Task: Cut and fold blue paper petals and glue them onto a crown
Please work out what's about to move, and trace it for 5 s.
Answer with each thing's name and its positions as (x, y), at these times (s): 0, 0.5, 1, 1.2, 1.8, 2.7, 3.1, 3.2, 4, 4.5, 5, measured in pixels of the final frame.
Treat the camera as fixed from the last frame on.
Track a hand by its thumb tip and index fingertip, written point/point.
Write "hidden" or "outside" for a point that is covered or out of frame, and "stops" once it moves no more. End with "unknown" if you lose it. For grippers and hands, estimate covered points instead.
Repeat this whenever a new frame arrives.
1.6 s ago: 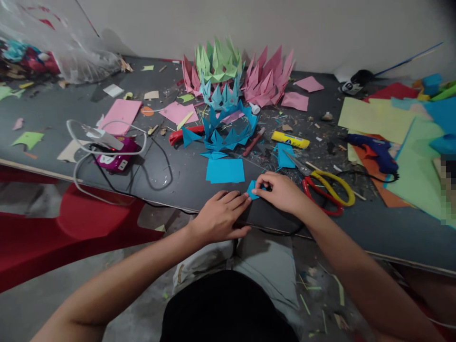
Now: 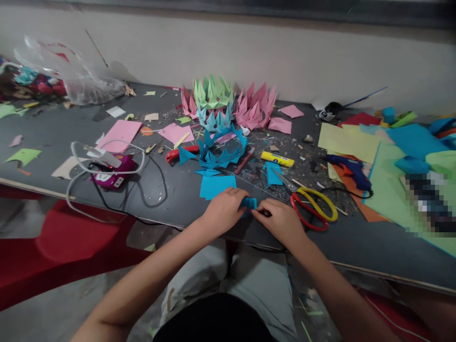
small folded blue paper petal: (250, 203) (251, 205) (248, 212) (247, 213) (246, 214) (247, 215) (248, 213) (249, 213) (248, 208) stops
left hand: (244, 208)/(249, 200) (250, 207)/(248, 199) (241, 211)/(243, 209) (240, 214)/(241, 212) (238, 216)/(240, 216) (243, 241)/(245, 217) (245, 242)/(246, 217) (246, 232)/(246, 217) (242, 216)/(247, 214) (242, 219)/(244, 217) (241, 226)/(241, 223)
right hand: (253, 209)/(257, 214) (256, 200)/(255, 200) (250, 208)/(245, 206) (249, 209)/(240, 207) (251, 210)/(244, 212) (251, 210)/(242, 211) (252, 208)/(245, 208) (253, 207)/(245, 207) (253, 211)/(250, 215) stops

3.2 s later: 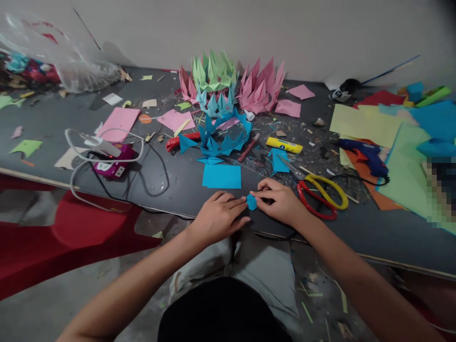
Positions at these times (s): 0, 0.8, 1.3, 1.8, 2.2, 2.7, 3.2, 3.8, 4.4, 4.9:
small folded blue paper petal: (252, 201) (251, 196) (251, 196) (251, 196) (252, 195) (252, 196) (251, 197) (250, 178) (254, 177) (254, 177)
blue paper sheet: (222, 176) (222, 176) (222, 176) (222, 176) (222, 176) (222, 176) (222, 176) (226, 179) (245, 202) (249, 202)
left hand: (248, 220)/(248, 205) (245, 204)/(249, 202) (245, 207)/(247, 206) (244, 214)/(243, 211) (247, 224)/(250, 207) (247, 220)/(249, 206) (243, 217)/(244, 213) (222, 185)/(222, 180) (238, 213)/(239, 212) (240, 200)/(238, 202)
right hand: (256, 196)/(248, 196) (255, 199)/(252, 204) (254, 197)/(252, 200) (254, 198)/(254, 202) (254, 198)/(256, 203) (255, 201)/(256, 199) (260, 199)/(257, 201) (255, 187)/(247, 181) (262, 211)/(249, 211) (259, 201)/(260, 207)

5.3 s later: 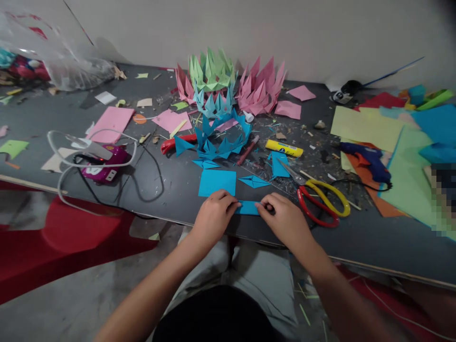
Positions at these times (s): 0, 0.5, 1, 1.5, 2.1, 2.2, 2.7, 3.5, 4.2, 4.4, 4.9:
blue paper sheet: (248, 207) (248, 207) (246, 208) (247, 207) (244, 207) (245, 207) (251, 206) (247, 213) (245, 221) (247, 224) (248, 224)
left hand: (238, 203)/(236, 204) (238, 203)/(237, 200) (231, 214)/(237, 204) (232, 213)/(237, 204) (230, 212)/(237, 198) (234, 212)/(238, 197) (237, 215)/(240, 213) (245, 198)/(238, 201) (237, 205)/(238, 203) (238, 210)/(240, 208) (241, 217)/(243, 210)
right hand: (257, 203)/(262, 211) (256, 203)/(262, 211) (257, 202)/(263, 204) (241, 220)/(236, 211) (265, 222)/(258, 215) (264, 221)/(256, 215) (258, 217)/(261, 232) (258, 203)/(266, 215) (251, 209)/(244, 205) (250, 210)/(242, 205) (253, 214)/(243, 210)

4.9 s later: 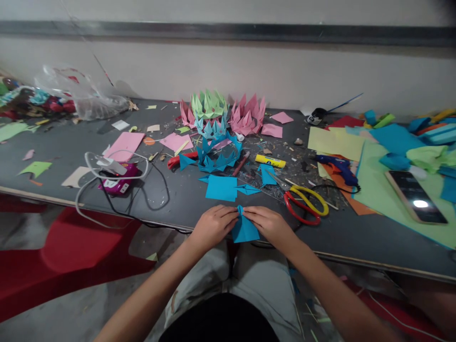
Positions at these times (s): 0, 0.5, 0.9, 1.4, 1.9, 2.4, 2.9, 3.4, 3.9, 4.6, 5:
left hand: (238, 221)/(240, 216) (237, 222)/(239, 218) (237, 222)/(239, 219) (237, 222)/(239, 218) (237, 222)/(239, 219) (237, 222)/(239, 219) (240, 223)/(241, 217) (241, 228)/(244, 216) (241, 227)/(245, 215) (236, 249)/(238, 226) (237, 217)/(241, 210)
right hand: (249, 218)/(240, 215) (250, 219)/(241, 217) (251, 219)/(243, 219) (251, 219)/(242, 220) (251, 219)/(242, 220) (251, 220)/(241, 220) (248, 222)/(242, 220) (247, 223)/(243, 218) (255, 224)/(255, 224) (247, 213)/(239, 207) (247, 210)/(241, 203)

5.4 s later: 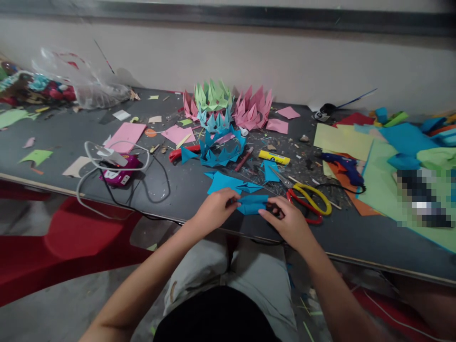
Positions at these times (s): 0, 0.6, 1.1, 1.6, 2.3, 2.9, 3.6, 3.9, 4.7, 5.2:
blue paper sheet: (252, 204) (249, 207) (247, 216) (245, 220) (246, 220) (246, 220) (246, 221) (246, 221) (246, 221) (247, 226)
left hand: (239, 204)/(241, 203) (249, 217)/(235, 218) (238, 204)/(233, 206) (242, 209)/(240, 209) (240, 217)/(242, 215) (239, 216)/(241, 215) (238, 216)/(241, 216) (239, 216)/(241, 215) (238, 217)/(241, 215) (246, 221)/(247, 211)
right hand: (261, 209)/(263, 203) (257, 199)/(257, 204) (250, 202)/(253, 206) (253, 214)/(246, 210) (250, 215)/(245, 211) (250, 215)/(245, 214) (251, 216)/(246, 216) (251, 216)/(246, 216) (252, 216)/(244, 216) (249, 219)/(246, 216)

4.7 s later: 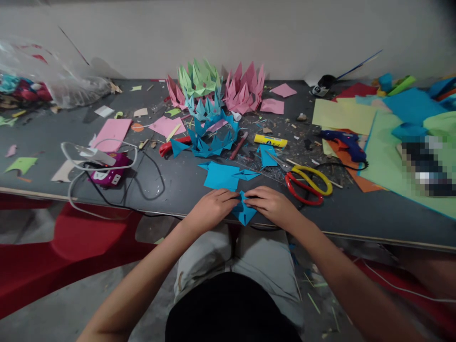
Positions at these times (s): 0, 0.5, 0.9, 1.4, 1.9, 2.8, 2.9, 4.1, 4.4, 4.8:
blue paper sheet: (244, 210) (245, 215) (247, 207) (243, 207) (248, 209) (246, 196) (245, 195) (241, 195) stops
left hand: (235, 207)/(238, 204) (244, 210)/(244, 200) (245, 215)/(244, 202) (233, 228)/(235, 208) (243, 197)/(249, 193) (237, 194)/(237, 196) (235, 193)/(236, 195) (229, 196)/(231, 195) (226, 196)/(231, 197) (226, 202)/(226, 202)
right hand: (250, 204)/(242, 205) (247, 207)/(244, 205) (251, 201)/(247, 201) (247, 198)/(240, 192) (255, 205)/(257, 199) (255, 194)/(251, 186) (252, 191)/(248, 184) (238, 191)/(232, 191) (240, 193)/(234, 193) (240, 194)/(235, 194)

